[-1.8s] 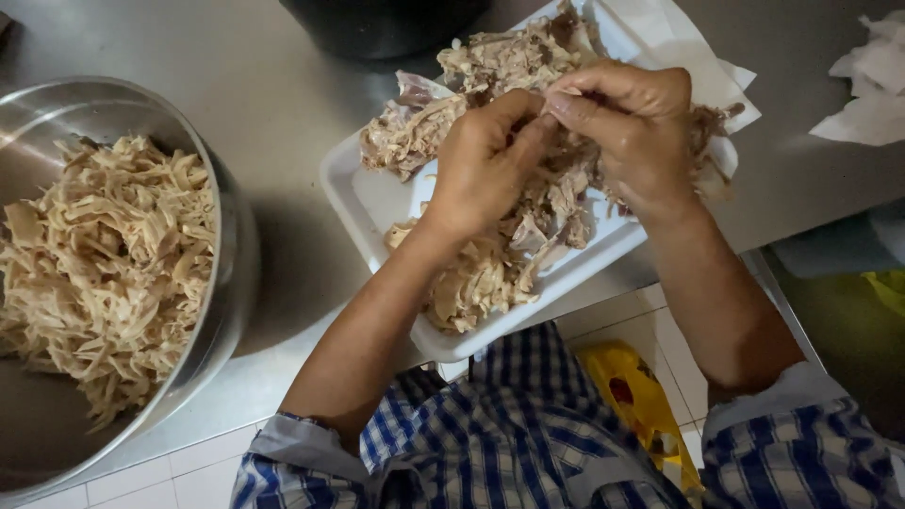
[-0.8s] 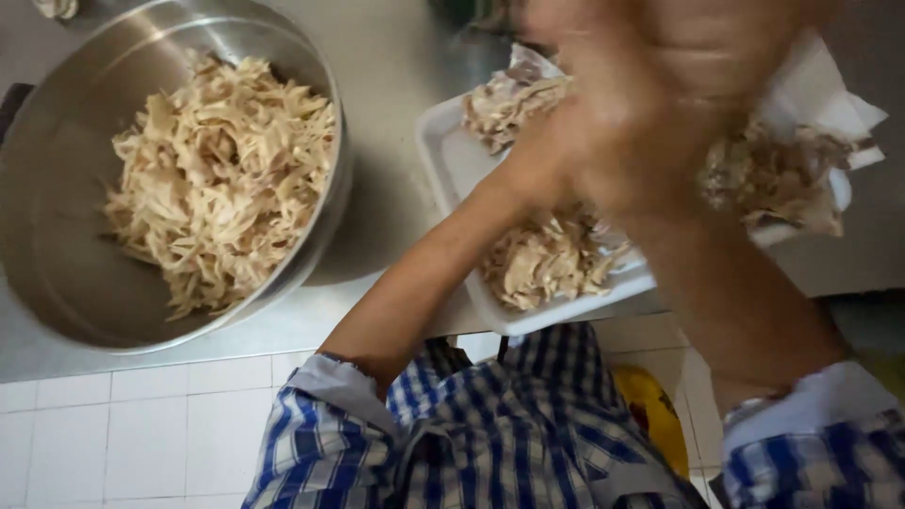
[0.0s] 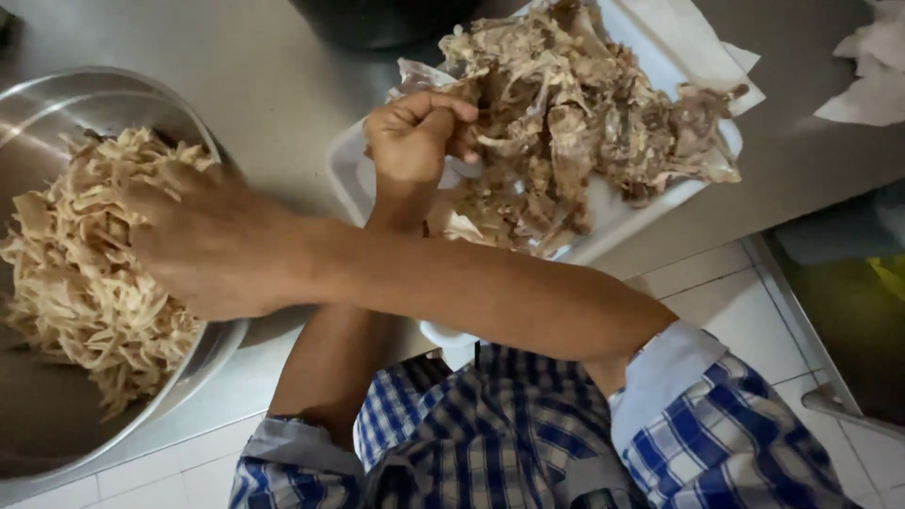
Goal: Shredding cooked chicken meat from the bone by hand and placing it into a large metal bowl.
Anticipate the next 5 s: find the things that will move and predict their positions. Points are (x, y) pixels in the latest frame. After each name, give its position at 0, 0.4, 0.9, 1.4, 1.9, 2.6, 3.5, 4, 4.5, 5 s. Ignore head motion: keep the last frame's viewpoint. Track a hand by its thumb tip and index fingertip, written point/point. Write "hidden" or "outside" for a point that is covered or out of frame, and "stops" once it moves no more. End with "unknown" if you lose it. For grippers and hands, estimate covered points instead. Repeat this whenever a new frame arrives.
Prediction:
chicken rib carcass piece: (544, 124) (484, 131) (555, 55) (568, 58) (555, 62) (568, 78) (542, 114) (533, 115) (526, 121) (551, 102)
left hand: (449, 111)/(474, 116) (462, 124)/(471, 108) (493, 100)/(503, 103) (546, 107)/(537, 49) (510, 93)/(499, 78) (518, 111)/(514, 122) (473, 126)/(495, 152) (472, 126)/(476, 120) (457, 118)/(475, 129) (506, 140)/(516, 152)
right hand: (179, 275)/(174, 256) (500, 178)/(487, 129) (553, 85)/(548, 67) (594, 81)/(573, 72) (571, 84)/(567, 85) (563, 115)/(572, 128) (543, 149)/(546, 119) (533, 142)/(544, 123) (513, 142)/(521, 145) (555, 112)/(561, 100)

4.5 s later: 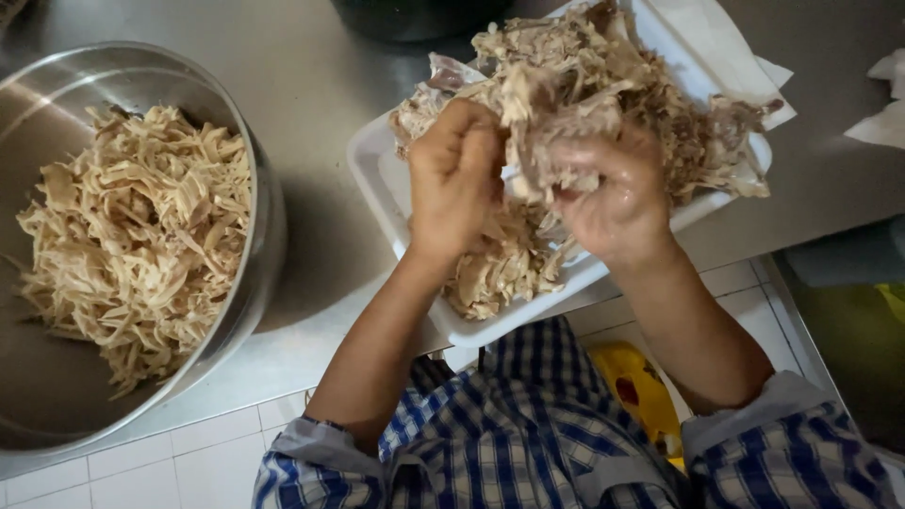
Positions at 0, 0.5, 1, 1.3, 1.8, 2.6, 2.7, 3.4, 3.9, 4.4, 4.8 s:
chicken rib carcass piece: (554, 127) (579, 110) (582, 112) (568, 117) (518, 124) hidden hidden hidden hidden hidden hidden
bony chicken backbone piece: hidden hidden hidden hidden hidden (529, 133) (528, 133) (532, 128) (564, 155) (551, 161) (506, 170)
left hand: (485, 120)/(502, 132) (534, 145)/(542, 158) (538, 157)/(543, 155) (521, 150)/(524, 154) (481, 126)/(458, 135) (344, 153)/(354, 153) (194, 178)/(225, 186) (183, 183)/(172, 131) (546, 158)/(554, 137) (535, 169)/(539, 161) (479, 176)/(484, 170)
right hand: (539, 148)/(548, 151) (581, 120)/(589, 109) (546, 123)/(575, 109) (525, 122)/(555, 116) (496, 175)/(514, 97) (559, 130)/(536, 121) (547, 135)/(538, 123) (535, 131)/(529, 146) (541, 177)/(557, 182) (546, 189)/(538, 186) (504, 199)/(485, 175)

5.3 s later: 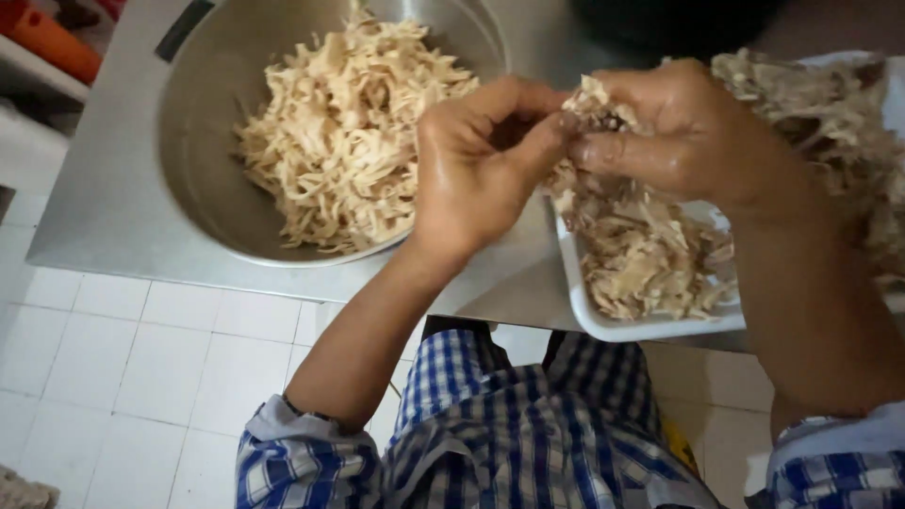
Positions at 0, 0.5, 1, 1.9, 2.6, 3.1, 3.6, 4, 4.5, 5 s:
bony chicken backbone piece: (591, 134) (490, 137) (482, 88) (446, 104) (457, 79) (441, 93) (449, 100) (454, 116) (474, 79) (454, 72)
left hand: (575, 118)/(573, 118) (454, 118)/(447, 117) (399, 111)/(408, 156) (429, 112)/(405, 106) (439, 82)/(424, 50) (416, 80)/(429, 72) (394, 99)/(433, 84) (406, 97)/(412, 97) (374, 92)/(365, 145) (436, 105)/(430, 124)
right hand: (573, 152)/(573, 150) (468, 128)/(467, 132) (472, 62)/(455, 51) (437, 100)/(415, 39) (437, 70)/(428, 14) (430, 90)/(409, 5) (452, 95)/(401, 52) (451, 100)/(418, 61) (469, 51)/(457, 12) (473, 75)/(448, 17)

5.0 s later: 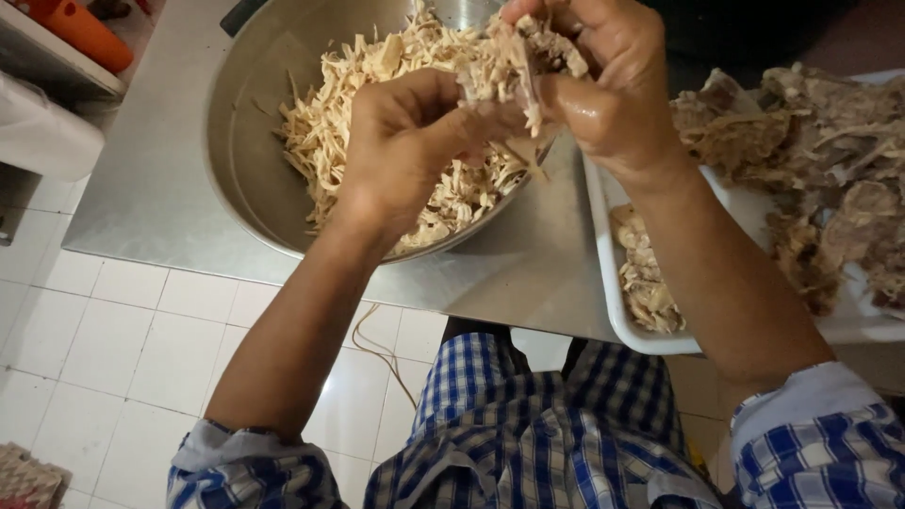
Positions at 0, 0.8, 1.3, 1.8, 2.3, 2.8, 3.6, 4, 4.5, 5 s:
bony chicken backbone piece: (520, 78) (558, 74) (770, 94) (847, 136) (662, 110) (663, 117) (670, 124) stops
chicken piece with white cartilage: hidden hidden hidden hidden (901, 222) (901, 222) (886, 237) (875, 233) outside outside
long thin chicken bone: hidden hidden (774, 305) (774, 305) (774, 305) (774, 305) (831, 311) (855, 301) stops
left hand: (497, 110)/(489, 128) (514, 104)/(494, 43) (641, 134)/(644, 92) (810, 126)/(867, 80) (658, 99)/(651, 67) (651, 127)/(646, 119) (725, 272)/(685, 282) (751, 235)/(739, 260) (810, 265)/(814, 221) (809, 244)/(845, 247)
right hand: (531, 81)/(513, 23) (564, 51)/(570, 28) (781, 53)/(791, 35) (876, 150)/(832, 114) outside (789, 243)/(843, 197) (812, 335)/(800, 307) (773, 281)/(801, 254) (864, 280)/(868, 290) (812, 286)/(811, 274)

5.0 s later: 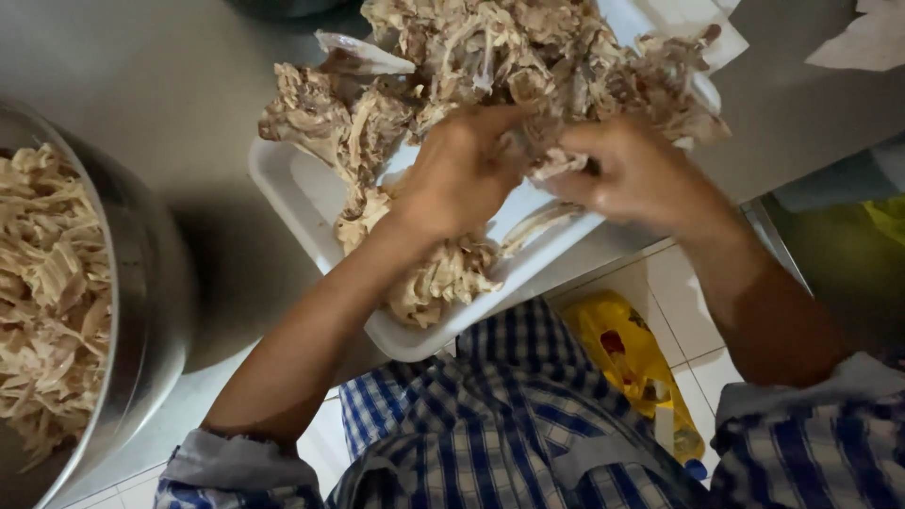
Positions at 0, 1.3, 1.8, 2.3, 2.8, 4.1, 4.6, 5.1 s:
chicken piece with white cartilage: (554, 153) (592, 111) (605, 97) (598, 63) (603, 69) (601, 77) (591, 83) (542, 94)
left hand: (511, 154)/(542, 139) (551, 128)/(535, 154) (553, 130)/(561, 130) (552, 120)/(555, 112) (552, 113)/(548, 132) (569, 121)/(571, 144) (532, 104)/(545, 138) (195, 263)/(178, 236)
right hand: (547, 183)/(541, 172) (581, 122)/(585, 92) (607, 102)/(613, 72) (585, 100)/(587, 41) (581, 94)/(603, 55) (583, 94)/(607, 59) (572, 104)/(592, 76) unknown

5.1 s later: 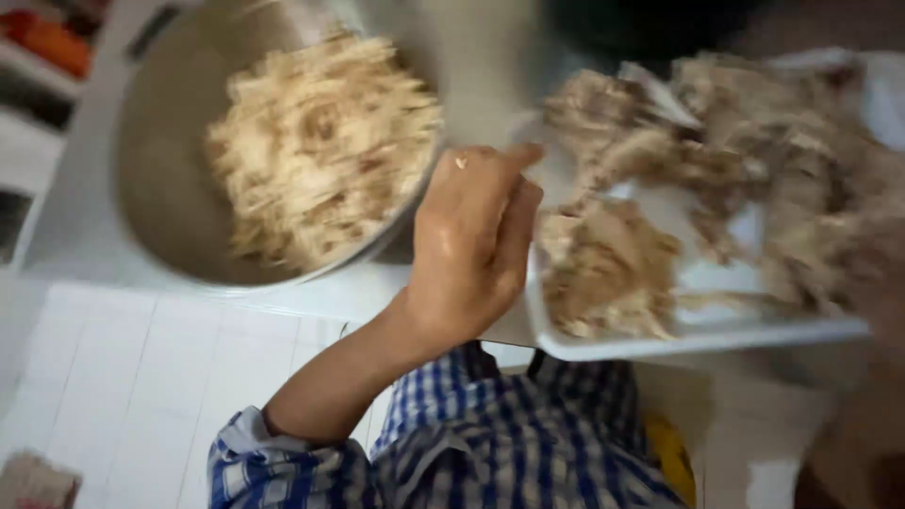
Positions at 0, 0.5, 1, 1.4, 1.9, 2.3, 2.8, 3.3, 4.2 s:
chicken piece with white cartilage: (849, 212) (827, 203) (805, 194) (801, 198) (804, 214) (802, 219) (795, 253) (815, 242) (788, 244)
left hand: (525, 189)/(535, 165) (271, 179)/(275, 146) (660, 228)/(662, 220) (796, 235)/(782, 234) (790, 246)/(780, 259) (764, 244)/(771, 247) (780, 212)/(782, 226) (782, 241)/(800, 206) (779, 249)/(828, 217)

